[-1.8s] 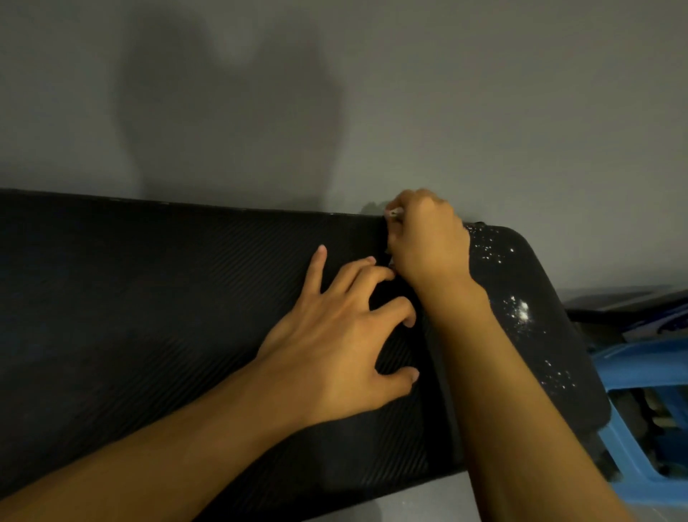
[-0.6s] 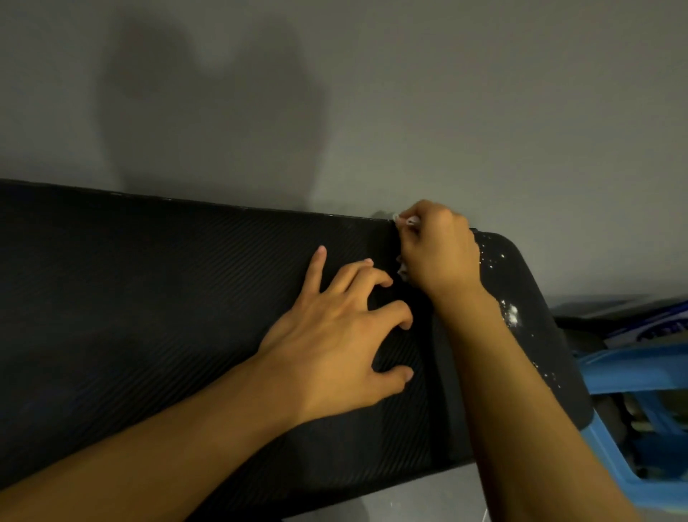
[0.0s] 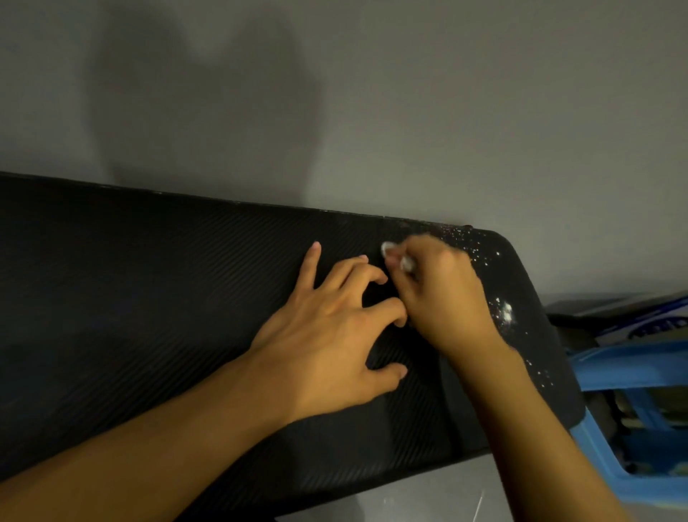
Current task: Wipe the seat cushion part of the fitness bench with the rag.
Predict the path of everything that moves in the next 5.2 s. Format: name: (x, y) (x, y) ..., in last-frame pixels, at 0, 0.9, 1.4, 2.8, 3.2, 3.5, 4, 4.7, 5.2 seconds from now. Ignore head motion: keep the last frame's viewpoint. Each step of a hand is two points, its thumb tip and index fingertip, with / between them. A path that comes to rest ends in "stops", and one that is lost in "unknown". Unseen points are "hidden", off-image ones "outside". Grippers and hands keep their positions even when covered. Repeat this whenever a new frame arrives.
grey rag: (398, 256) (457, 342) (414, 300) (431, 335) (477, 443) (465, 441) (416, 404) (412, 316) (411, 342)
left hand: (409, 367)/(407, 316) (404, 358)/(393, 327) (409, 355)/(389, 304) (404, 311)/(413, 286) (406, 308)/(414, 282) (405, 309)/(414, 281) (404, 310)/(415, 282) (393, 306)/(415, 281) (394, 305)/(415, 282)
right hand: (390, 251)/(397, 267) (450, 342)/(452, 336) (414, 299)/(406, 281) (427, 341)/(426, 313) (509, 427)/(505, 382) (467, 454)/(448, 416) (415, 423)/(419, 407) (409, 324)/(416, 321) (404, 357)/(411, 358)

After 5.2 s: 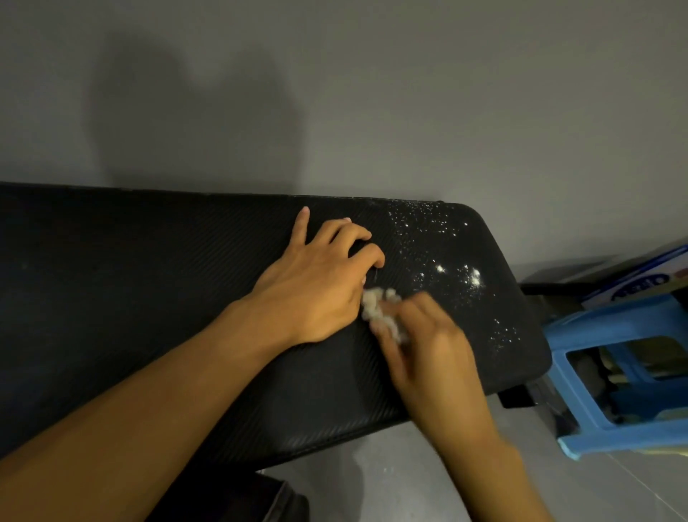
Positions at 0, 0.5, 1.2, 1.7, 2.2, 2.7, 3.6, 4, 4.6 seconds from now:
grey rag: (381, 309) (397, 298) (400, 255) (389, 235) (391, 196) (378, 195) (394, 284) (445, 340) (478, 319)
left hand: (364, 276)/(383, 255) (368, 278)/(390, 256) (367, 275)/(387, 246) (365, 274)/(379, 248) (365, 276)/(377, 257) (362, 274)/(369, 260) (366, 279)/(380, 261) (402, 300)/(418, 271) (442, 335)/(461, 307)
right hand: (374, 323)/(381, 323) (401, 323)/(399, 295) (411, 264)/(411, 243) (405, 240)/(402, 229) (397, 195)/(397, 190) (386, 195)/(380, 192) (399, 298)/(393, 280) (450, 359)/(444, 334) (479, 336)/(478, 320)

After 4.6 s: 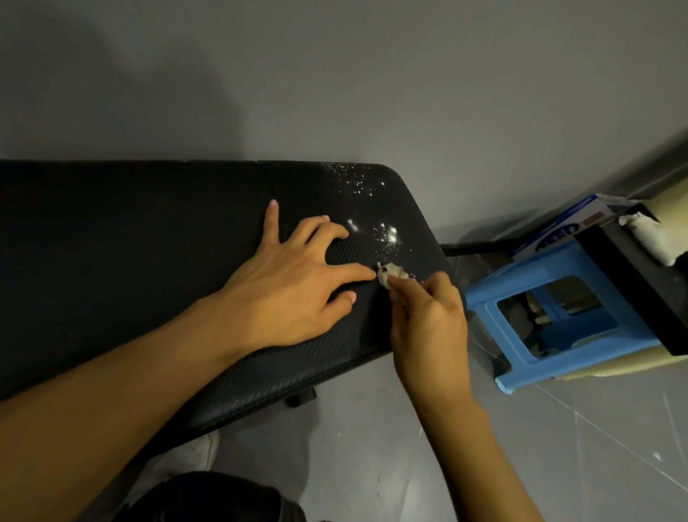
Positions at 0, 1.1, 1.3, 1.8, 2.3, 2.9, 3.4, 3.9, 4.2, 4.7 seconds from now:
grey rag: (392, 274) (410, 284) (397, 268) (374, 254) (374, 252) (376, 218) (357, 204) (362, 199) (355, 226) (380, 191)
left hand: (353, 293)/(374, 265) (344, 301)/(359, 285) (347, 296)/(361, 278) (349, 299)/(363, 270) (354, 293)/(371, 265) (355, 293)/(371, 268) (355, 290)/(371, 263) (350, 288)/(363, 264) stops
right hand: (393, 291)/(393, 276) (409, 308)/(408, 284) (399, 287)/(396, 271) (381, 272)/(370, 253) (382, 267)/(370, 254) (388, 223)/(376, 212) (366, 208)/(359, 196) (371, 206)/(364, 192) (367, 233)/(354, 221) (392, 196)/(382, 184)

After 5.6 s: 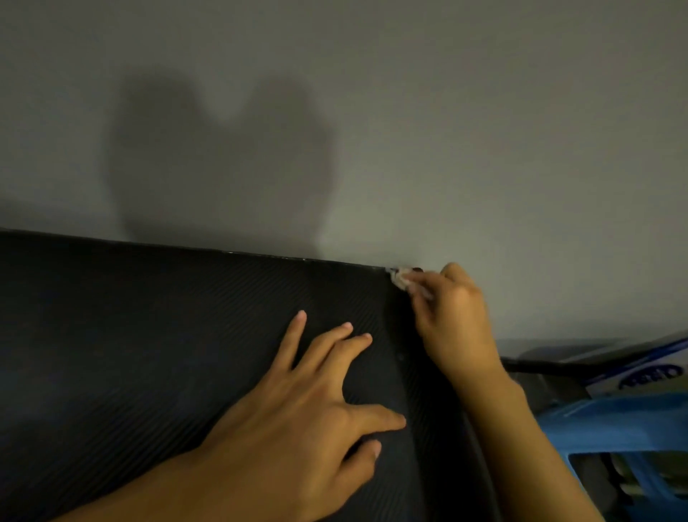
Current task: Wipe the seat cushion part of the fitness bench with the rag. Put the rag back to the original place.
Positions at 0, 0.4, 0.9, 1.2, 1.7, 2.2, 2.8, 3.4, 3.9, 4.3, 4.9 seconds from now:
grey rag: (403, 279) (403, 288) (417, 274) (376, 338) (385, 351) (314, 263) (367, 274) (445, 314) (423, 370) (425, 338) outside
left hand: (370, 451)/(397, 420) (369, 451)/(396, 422) (370, 447)/(393, 416) (372, 448)/(395, 420) (368, 447)/(389, 420) (369, 450)/(392, 414) (368, 450)/(388, 418) (375, 446)/(395, 414) (381, 440)/(403, 399) (371, 435)/(396, 394) (621, 275)/(633, 279)
right hand: (415, 285)/(409, 273) (413, 299)/(406, 285) (428, 277)/(423, 271) (387, 355)/(367, 336) (390, 378)/(374, 356) (325, 273)/(311, 256) (378, 280)/(363, 263) (454, 321)/(448, 307) (435, 381)/(419, 358) (438, 356)/(433, 327) outside

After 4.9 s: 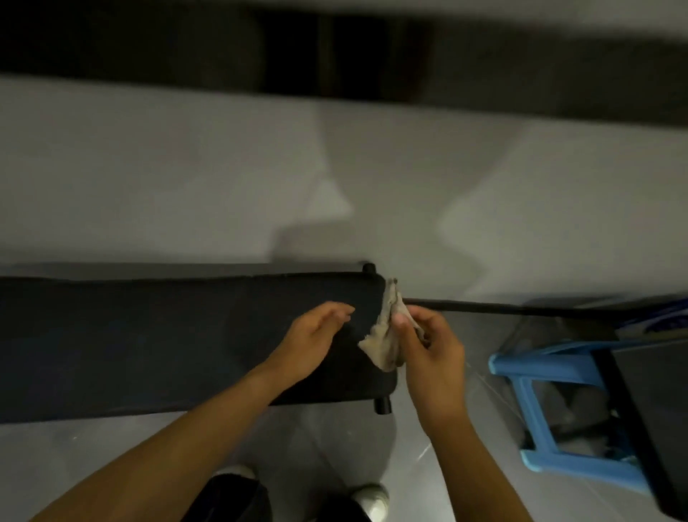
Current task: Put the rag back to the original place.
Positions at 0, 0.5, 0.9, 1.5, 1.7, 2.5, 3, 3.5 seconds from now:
grey rag: (386, 332) hidden hidden hidden hidden hidden hidden outside

